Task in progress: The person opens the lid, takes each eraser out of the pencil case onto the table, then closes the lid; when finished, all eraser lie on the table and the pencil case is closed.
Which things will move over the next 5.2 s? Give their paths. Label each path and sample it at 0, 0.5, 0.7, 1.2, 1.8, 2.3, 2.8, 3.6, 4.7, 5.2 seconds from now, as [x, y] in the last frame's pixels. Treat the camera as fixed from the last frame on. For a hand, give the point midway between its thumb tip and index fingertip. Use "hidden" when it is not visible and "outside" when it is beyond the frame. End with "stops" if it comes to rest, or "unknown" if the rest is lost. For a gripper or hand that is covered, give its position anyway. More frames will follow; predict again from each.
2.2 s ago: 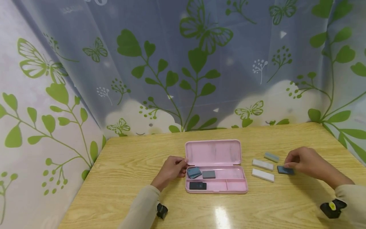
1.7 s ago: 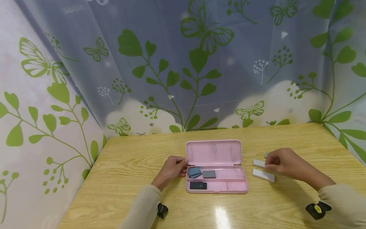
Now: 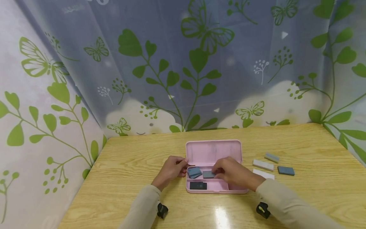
gray eraser: [209, 174] [209, 174] [210, 173] [218, 168] [238, 163] [250, 159] [253, 154] stops
right hand: [212, 171] [211, 171] [212, 170] [221, 166] [240, 162] [250, 158] [253, 154] [250, 152] [246, 154] [234, 159]

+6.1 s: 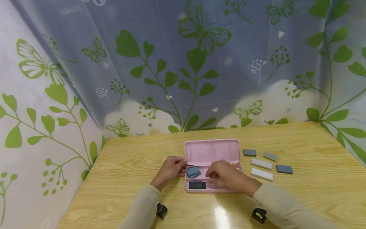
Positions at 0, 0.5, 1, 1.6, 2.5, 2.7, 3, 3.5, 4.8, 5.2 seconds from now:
black eraser: [196, 185] [196, 185] [195, 186] [196, 185] [197, 184] [200, 180] [211, 175] [233, 173] [260, 185] [260, 184]
right hand: [206, 176] [199, 181] [199, 181] [199, 180] [200, 178] [204, 174] [215, 170] [235, 167] [261, 177] [262, 177]

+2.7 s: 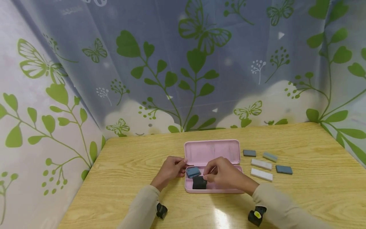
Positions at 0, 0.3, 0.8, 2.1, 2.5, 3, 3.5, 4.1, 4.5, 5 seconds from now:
black eraser: [200, 180] [211, 175] [233, 173] [260, 185] stops
right hand: [203, 175] [215, 170] [235, 168] [261, 178] [261, 177] [256, 174] [234, 175] [212, 181] [205, 181] [204, 182]

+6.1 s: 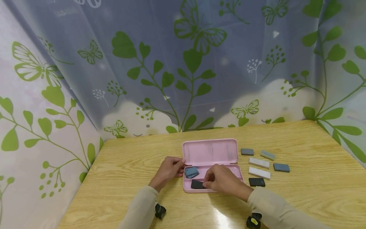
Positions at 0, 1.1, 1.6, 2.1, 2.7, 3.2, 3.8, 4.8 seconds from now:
black eraser: [198, 184] [197, 183] [204, 179] [223, 174] [255, 175] [272, 185] [276, 190] [276, 188]
right hand: [203, 182] [201, 180] [209, 175] [227, 170] [257, 171] [274, 178] [278, 181] [266, 176]

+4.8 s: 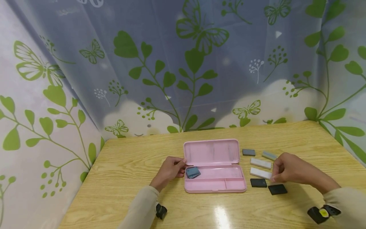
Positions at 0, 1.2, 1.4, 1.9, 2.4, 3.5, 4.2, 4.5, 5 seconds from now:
blue eraser: [192, 171] [192, 171] [192, 171] [193, 171] [193, 171] [193, 171] [196, 171] [201, 168] [217, 164]
right hand: [268, 177] [208, 172] [203, 171] [196, 169] [195, 169] [196, 170] [200, 170] [205, 168] [220, 164]

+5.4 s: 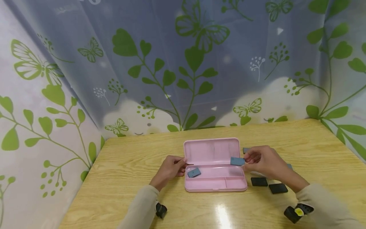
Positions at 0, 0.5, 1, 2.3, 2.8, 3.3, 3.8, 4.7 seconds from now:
blue eraser: [238, 162] [267, 167] [283, 174] [290, 179] stops
right hand: [240, 162] [268, 166] [285, 171] [277, 170] [243, 168] [226, 169] [210, 169] [196, 169]

